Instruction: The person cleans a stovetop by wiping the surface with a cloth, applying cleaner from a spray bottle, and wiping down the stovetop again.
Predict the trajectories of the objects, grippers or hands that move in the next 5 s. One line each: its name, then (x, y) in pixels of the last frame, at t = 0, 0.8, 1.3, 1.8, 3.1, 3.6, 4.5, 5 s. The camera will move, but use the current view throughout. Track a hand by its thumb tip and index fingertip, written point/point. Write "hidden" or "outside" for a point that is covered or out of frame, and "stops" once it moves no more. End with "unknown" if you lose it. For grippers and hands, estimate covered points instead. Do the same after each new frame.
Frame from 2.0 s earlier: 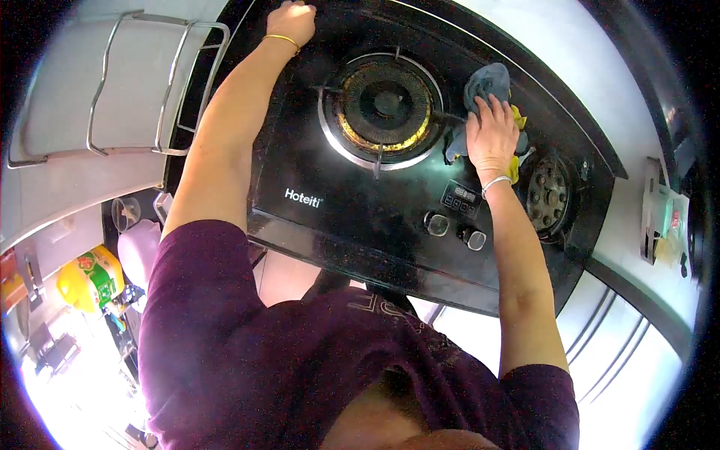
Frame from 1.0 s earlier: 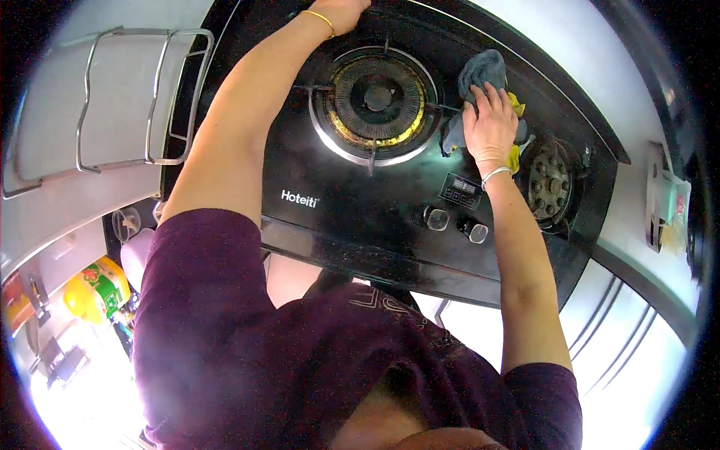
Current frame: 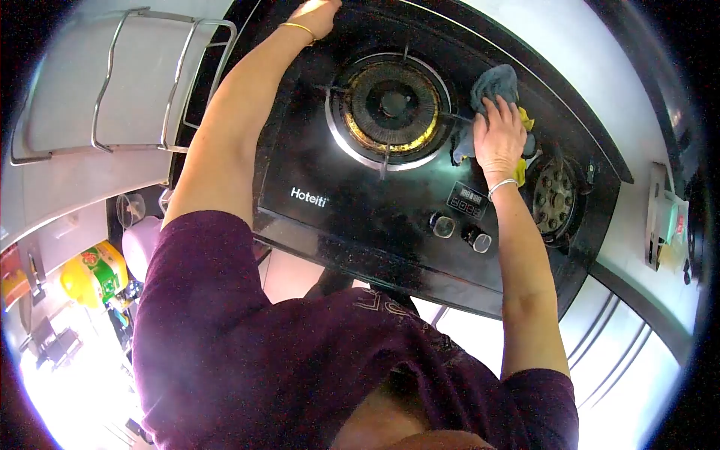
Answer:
grey and yellow cleaning cloth: (495, 112) (494, 114) (495, 117) (493, 116) (495, 115) (495, 116) (504, 141) (314, 243)
left hand: (324, 15)/(333, 8) (297, 56)/(301, 47) (276, 108)/(279, 100) (263, 167)/(267, 160) (257, 210)/(258, 194) (261, 195)/(255, 188) (262, 193)/(258, 189) (264, 186)/(261, 162)
right hand: (478, 115)/(486, 98) (479, 115)/(486, 100) (480, 113)/(485, 98) (481, 116)/(485, 98) (481, 113)/(487, 95) (480, 112)/(485, 95) (531, 126)/(516, 117) (299, 233)/(297, 207)

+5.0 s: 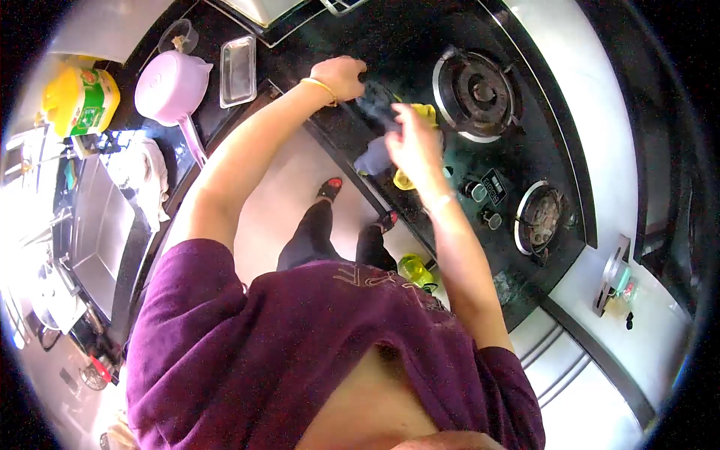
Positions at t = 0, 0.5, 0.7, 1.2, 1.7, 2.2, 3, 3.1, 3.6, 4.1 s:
grey and yellow cleaning cloth: (396, 146) (390, 148) (386, 140) (390, 123) (394, 107) (394, 99) (398, 92) (398, 91) (396, 77) (408, 68)
left hand: (358, 84)/(362, 67) (378, 49)/(376, 46) (377, 58)/(376, 55) (388, 55)/(390, 47) (393, 49)/(393, 47) (391, 48)/(394, 46) (391, 48)/(392, 48) (389, 46)/(391, 47) stops
right hand: (388, 131)/(402, 110) (380, 108)/(388, 103) (403, 101)/(408, 94) (424, 68)/(425, 60) (400, 41)/(412, 45) (402, 36)/(404, 34) (399, 30)/(403, 33) (404, 28)/(406, 29) (411, 15)/(415, 18) (431, 9)/(434, 11)

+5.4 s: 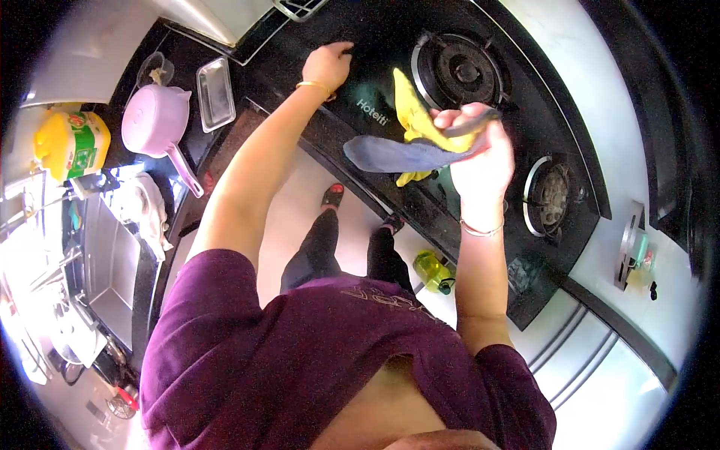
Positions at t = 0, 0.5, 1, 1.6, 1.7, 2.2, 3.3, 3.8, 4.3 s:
grey and yellow cleaning cloth: (419, 137) (380, 96) (437, 198) (441, 213) (439, 211) (386, 171) (427, 208) (382, 98) (381, 95)
left hand: (348, 53)/(349, 47) (322, 93)/(326, 85) (338, 140)/(346, 127) (372, 150)/(374, 119) (370, 149)/(368, 117) (340, 137)/(334, 109) (400, 213)/(404, 187) (352, 143)/(346, 110) (352, 145)/(347, 114)
right hand: (483, 126)/(460, 106) (360, 102)/(371, 79) (428, 210)/(434, 195) (436, 229)/(441, 214) (434, 227)/(438, 212) (381, 203)/(375, 170) (399, 213)/(407, 203) (364, 124)/(373, 95) (376, 122)/(381, 101)

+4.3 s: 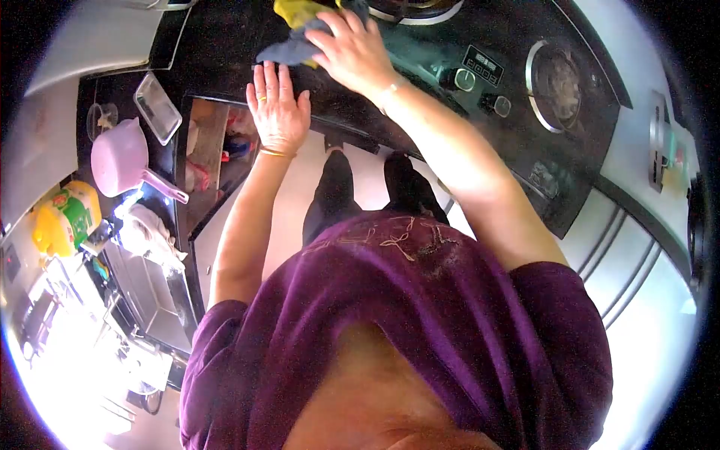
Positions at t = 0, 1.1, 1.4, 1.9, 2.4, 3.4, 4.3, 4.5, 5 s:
grey and yellow cleaning cloth: (309, 28) (406, 93) (485, 152) (504, 152) (542, 41) hidden (460, 31) stops
left hand: (305, 91)/(284, 63) (358, 78)/(349, 39) (364, 79)/(352, 39) (371, 82)/(363, 41) stops
right hand: (319, 57)/(313, 34) (413, 126)/(411, 104) (485, 179)/(489, 159) (502, 168)/(512, 149) (559, 52)/(570, 34) (577, 382)/(486, 359) outside unknown

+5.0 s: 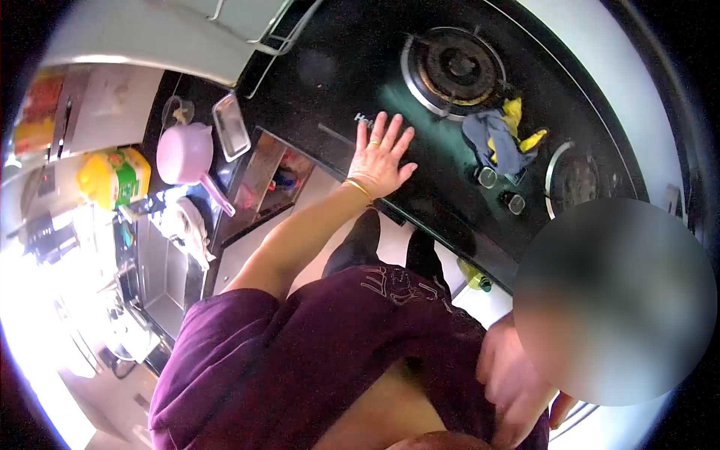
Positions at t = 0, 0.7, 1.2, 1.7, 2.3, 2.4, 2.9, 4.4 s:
grey and yellow cleaning cloth: (501, 137) (501, 129) (542, 104) (551, 67) (524, 117) (524, 123) (574, 187) (344, 122)
left hand: (412, 165)/(410, 128) (410, 164)/(410, 127) (410, 166)/(411, 127) (409, 165)/(412, 127) (408, 160)/(412, 126) (407, 158)/(412, 126) (402, 155)/(410, 126) (348, 148)/(338, 120)
right hand: (551, 433)/outside (486, 142)/(492, 121) (526, 104)/(536, 97) (533, 65)/(542, 64) (537, 107)/(533, 104) (547, 117)/(538, 108) (624, 190)/(615, 152) (325, 152)/(324, 135)

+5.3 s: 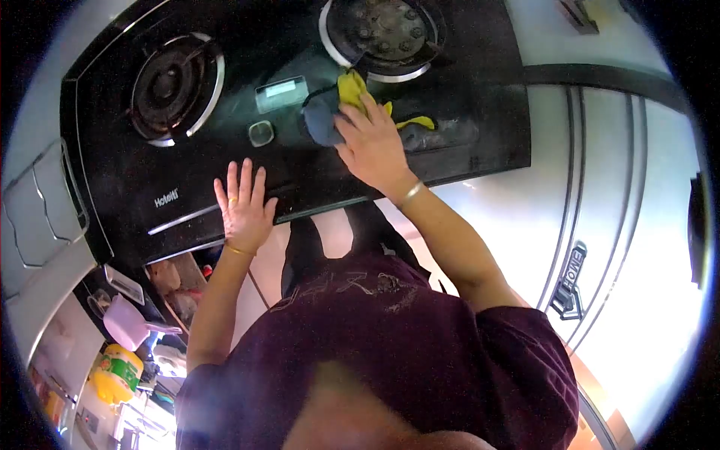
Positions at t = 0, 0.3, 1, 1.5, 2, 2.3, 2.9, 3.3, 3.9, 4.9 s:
grey and yellow cleaning cloth: (349, 110) (444, 118) (469, 97) (483, 84) outside (475, 22) (489, 112) (502, 166) (453, 22) (494, 22)
left hand: (272, 198)/(261, 168) (285, 211)/(276, 174) (293, 221)/(289, 185) (292, 224)/(290, 186) (292, 224)/(288, 187) (291, 221)/(288, 184) (292, 215)/(289, 179) unknown
right hand: (348, 146)/(344, 120) (437, 141)/(439, 115) outside (479, 105)/(480, 85) outside (459, 14)/(459, 10) (483, 131)/(481, 119) (512, 140)/(512, 131) (445, 31)/(439, 13) (485, 2)/outside

